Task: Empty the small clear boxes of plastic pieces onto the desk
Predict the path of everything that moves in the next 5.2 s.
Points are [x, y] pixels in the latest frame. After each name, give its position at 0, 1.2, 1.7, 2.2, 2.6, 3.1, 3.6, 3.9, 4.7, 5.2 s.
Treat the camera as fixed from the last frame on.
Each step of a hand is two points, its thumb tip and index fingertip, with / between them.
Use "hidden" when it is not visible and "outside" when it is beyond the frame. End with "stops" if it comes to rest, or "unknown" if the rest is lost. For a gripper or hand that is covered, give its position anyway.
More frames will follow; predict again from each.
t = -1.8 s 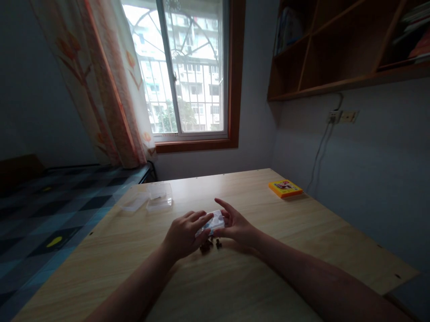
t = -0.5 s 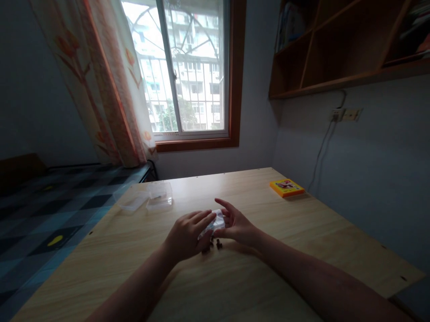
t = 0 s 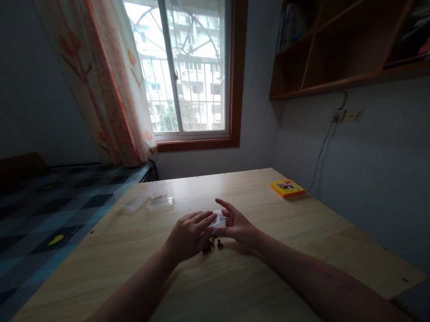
small clear plastic box: [215, 222] [213, 221] [212, 222] [206, 228] [212, 214] [220, 213] [204, 220] [206, 212] [213, 212] [210, 208]
left hand: [210, 229]/[218, 218] [210, 226]/[216, 215] [205, 214]/[207, 209] [188, 200]/[192, 202] [191, 205]/[198, 203] [215, 245]/[209, 215] [217, 246]/[217, 216] [216, 246]/[213, 217] [209, 226]/[205, 205] [206, 224]/[212, 224]
right hand: [217, 235]/[216, 200] [218, 230]/[220, 196] [218, 233]/[221, 194] [219, 246]/[212, 207] [221, 231]/[221, 198] [236, 220]/[219, 202] [233, 222]/[209, 222] [234, 219]/[212, 218] [225, 227]/[223, 199] [223, 228]/[217, 206]

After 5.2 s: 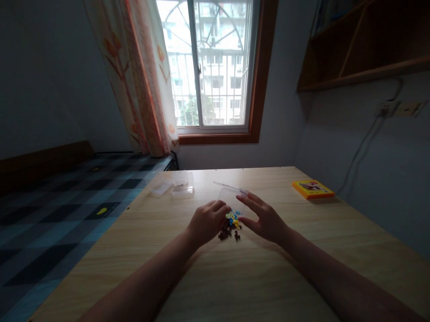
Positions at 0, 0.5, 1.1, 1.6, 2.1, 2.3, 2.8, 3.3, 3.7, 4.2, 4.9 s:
small clear plastic box: [230, 197] [174, 180] [154, 196] [158, 194] stops
orange-yellow hinged plastic case: [313, 189] [313, 189] [313, 189] [313, 189] [313, 189] [313, 189] [313, 189] [313, 186] [305, 188] [263, 190] [229, 188]
left hand: [225, 213]/[230, 213] [175, 191]/[175, 193] [154, 205]/[150, 205] [153, 202]/[154, 204] [157, 198]/[158, 196] [155, 196]/[158, 192] [183, 203]/[185, 208] [181, 206]/[184, 210] [181, 206]/[185, 209] [189, 201]/[192, 206] [218, 199]/[217, 187]
right hand: [242, 218]/[237, 197] [253, 203]/[247, 191] [255, 203]/[247, 193] [257, 201]/[250, 192] [258, 200]/[252, 192] [259, 202]/[253, 190] [287, 198]/[287, 185] [307, 191]/[313, 186] [303, 195]/[307, 188] [264, 200]/[262, 190] [247, 196]/[244, 180]

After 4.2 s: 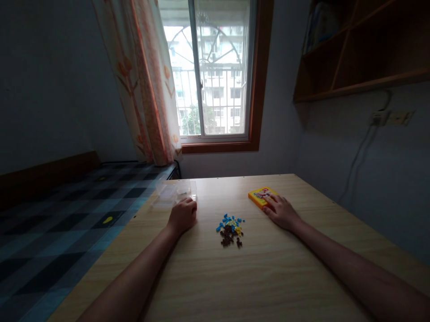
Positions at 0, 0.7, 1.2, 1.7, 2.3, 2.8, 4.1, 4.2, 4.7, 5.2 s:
orange-yellow hinged plastic case: [264, 197] [231, 195] [230, 199] [229, 201] [229, 200] [229, 200] [234, 196] [235, 196] [243, 193] [247, 192]
green plastic pieces: hidden hidden hidden [224, 201] [225, 200] [224, 200] [230, 197] [231, 198] [239, 195] [242, 195]
left hand: [194, 209]/[196, 214] [221, 206]/[219, 195] [222, 212]/[221, 196] [219, 200]/[217, 193] [218, 198]/[215, 204] [217, 204]/[218, 195] [222, 207]/[223, 193] [223, 207]/[224, 193] [225, 200]/[226, 191] [228, 208]/[229, 203]
right hand: [266, 207]/[264, 197] [249, 203]/[246, 188] [242, 207]/[240, 192] [242, 203]/[242, 193] [243, 203]/[238, 196] [244, 204]/[240, 190] [245, 195]/[244, 185] [246, 195]/[245, 185] [250, 192]/[248, 182] [254, 193]/[247, 183]

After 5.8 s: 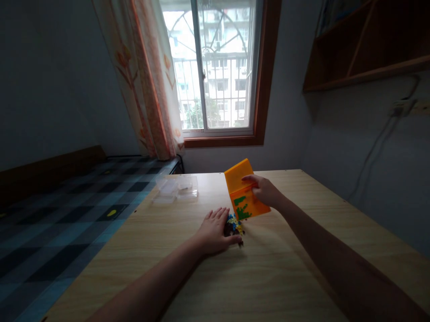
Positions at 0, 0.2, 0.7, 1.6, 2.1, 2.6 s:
orange-yellow hinged plastic case: [246, 191] [245, 190] [237, 190] [220, 196] stops
green plastic pieces: [242, 208] [240, 213] [239, 213] [233, 221] stops
left hand: [240, 239]/[231, 210] [242, 243]/[232, 210] [244, 246]/[233, 211] [242, 241]/[233, 215] [242, 238]/[234, 220] [237, 230]/[232, 215]
right hand: [255, 191]/[242, 180] [254, 191]/[240, 181] [247, 192]/[233, 183] [237, 203]/[220, 198] stops

